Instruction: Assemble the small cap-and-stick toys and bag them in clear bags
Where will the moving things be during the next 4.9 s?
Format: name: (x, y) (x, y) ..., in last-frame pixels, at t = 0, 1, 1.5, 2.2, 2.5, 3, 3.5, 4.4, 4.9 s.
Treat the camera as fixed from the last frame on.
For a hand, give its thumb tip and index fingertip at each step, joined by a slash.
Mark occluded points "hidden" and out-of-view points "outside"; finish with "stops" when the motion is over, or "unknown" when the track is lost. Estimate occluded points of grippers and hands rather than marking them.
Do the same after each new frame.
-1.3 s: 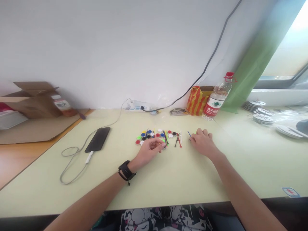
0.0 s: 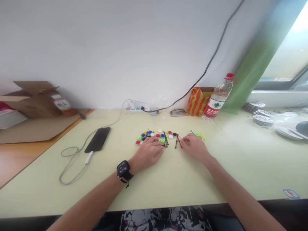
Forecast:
white plastic stick: (181, 139) (180, 139) (182, 135) (175, 136) (175, 136) (176, 148) (171, 151) (165, 148) (166, 147)
white round cap: (171, 136) (171, 136) (171, 136) (171, 136) (171, 136) (173, 155) (166, 158) (165, 145) (165, 147)
left hand: (162, 151)/(165, 152) (166, 154)/(168, 155) (166, 154)/(169, 155) (167, 154)/(169, 155) (167, 154)/(169, 156) (171, 160)/(170, 153) (169, 162)/(166, 158) (169, 150)/(170, 144) (168, 151)/(167, 147)
right hand: (182, 141)/(183, 145) (184, 141)/(181, 142) (188, 136)/(186, 137) (182, 137)/(177, 136) (182, 137)/(177, 137) (180, 143)/(178, 147) (174, 145)/(175, 149) (171, 146)/(168, 147) (171, 146)/(171, 147)

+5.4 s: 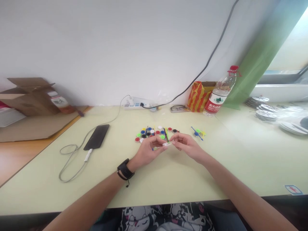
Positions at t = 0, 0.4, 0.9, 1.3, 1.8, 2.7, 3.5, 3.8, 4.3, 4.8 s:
left hand: (169, 148)/(166, 146) (166, 142)/(165, 139) (164, 141)/(164, 137) (165, 143)/(163, 139) stops
right hand: (172, 142)/(170, 143) (174, 138)/(172, 131) (171, 146)/(171, 128) (171, 143)/(174, 143) (171, 145)/(170, 130) (172, 148)/(168, 138) (171, 145)/(171, 130) (170, 145)/(178, 154) (170, 148)/(168, 137) (172, 142)/(175, 145)

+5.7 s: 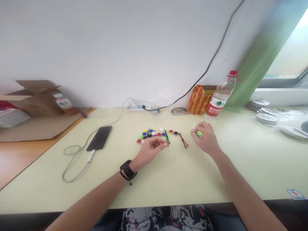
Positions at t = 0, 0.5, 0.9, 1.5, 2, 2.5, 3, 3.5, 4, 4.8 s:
black plastic stick: (183, 141) (183, 141) (182, 138) (181, 133) (182, 134) (182, 139) (176, 148) (174, 142) (171, 144) (168, 147)
black round cap: (176, 133) (176, 133) (176, 133) (176, 133) (176, 133) (176, 145) (171, 157) (166, 148) stops
left hand: (167, 144)/(166, 145) (167, 144)/(165, 145) (167, 144)/(166, 145) (167, 144)/(166, 145) (167, 145)/(166, 145) (170, 152)/(170, 149) (172, 163)/(176, 155) (171, 152)/(171, 147) stops
right hand: (192, 133)/(196, 138) (194, 136)/(196, 136) (187, 144)/(188, 147) (189, 135)/(189, 138) (190, 136)/(189, 139) (188, 136)/(189, 139) (179, 144)/(181, 148) (181, 137)/(180, 139) (175, 143)/(175, 142) (172, 149)/(171, 147)

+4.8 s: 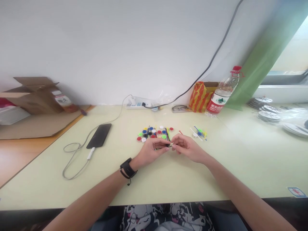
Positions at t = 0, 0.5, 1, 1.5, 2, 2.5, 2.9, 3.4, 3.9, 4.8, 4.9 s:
black plastic stick: (169, 146) (172, 144) (169, 142) (170, 145) (170, 145) (171, 145) (198, 122) (193, 132) hidden hidden hidden
black round cap: (168, 145) (169, 147) (168, 140) (169, 141) (170, 143) (170, 144) (197, 126) hidden hidden hidden hidden
left hand: (171, 150)/(173, 144) (171, 152)/(172, 147) (168, 144)/(166, 139) (169, 145)/(167, 140) (170, 146)/(167, 141) (171, 150)/(169, 142) (169, 145)/(168, 145) (169, 145)/(169, 146) (169, 146)/(169, 147) (170, 148)/(170, 149) (170, 148)/(170, 149)
right hand: (173, 147)/(172, 145) (174, 145)/(173, 143) (177, 140)/(173, 136) (175, 144)/(187, 158) (172, 147)/(173, 145) (171, 146)/(174, 150) (197, 128)/(198, 131) (195, 135)/(196, 137) (187, 139)/(185, 139) (187, 136)/(181, 137) (187, 137)/(179, 135)

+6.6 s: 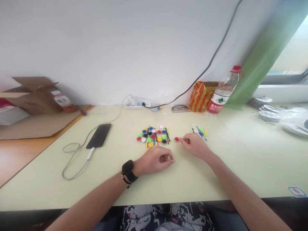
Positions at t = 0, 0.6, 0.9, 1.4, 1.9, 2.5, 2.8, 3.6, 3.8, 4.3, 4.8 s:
red plastic stick: (182, 139) (174, 156) (172, 153) (173, 145) (168, 146) (166, 148) (166, 149) (173, 151) (172, 151) (171, 146) (173, 149)
red round cap: (177, 139) (169, 156) (168, 155) (168, 148) (169, 146) (169, 147) (169, 148) (170, 146) stops
left hand: (173, 163)/(173, 164) (173, 161)/(174, 158) (173, 159)/(171, 157) (172, 153)/(173, 148) (173, 152)/(174, 146) (172, 151)/(172, 147) (172, 152)/(171, 149) (172, 151)/(172, 144) (171, 149)/(170, 144) stops
right hand: (181, 139)/(190, 146) (174, 161)/(182, 163) (179, 160)/(176, 160) (178, 142)/(173, 145) (174, 149)/(172, 144) (173, 148)/(171, 145) (173, 149)/(171, 145) (175, 143)/(173, 136) (177, 140)/(174, 138) (177, 138)/(186, 151) (172, 145)/(173, 148)

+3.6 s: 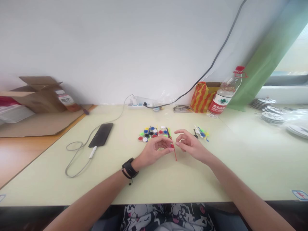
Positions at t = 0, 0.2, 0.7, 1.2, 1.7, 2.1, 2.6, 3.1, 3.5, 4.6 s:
red round cap: (172, 146) (172, 145) (172, 144) (172, 145) (171, 142) (170, 141) (172, 143) (173, 146) (172, 148) (170, 154)
left hand: (174, 151)/(174, 144) (173, 149)/(172, 144) (172, 148)/(170, 143) (172, 149)/(171, 145) (171, 145)/(169, 141) (171, 144)/(168, 141) (171, 145)/(169, 142) (173, 149)/(171, 145) (171, 145)/(170, 143) (167, 141)/(169, 141)
right hand: (177, 143)/(175, 136) (179, 140)/(175, 138) (179, 138)/(187, 152) (174, 145)/(174, 149) (178, 141)/(176, 143) (177, 143)/(174, 134) (173, 146)/(172, 147) (173, 147)/(175, 151) (178, 143)/(178, 145) (178, 144)/(178, 147)

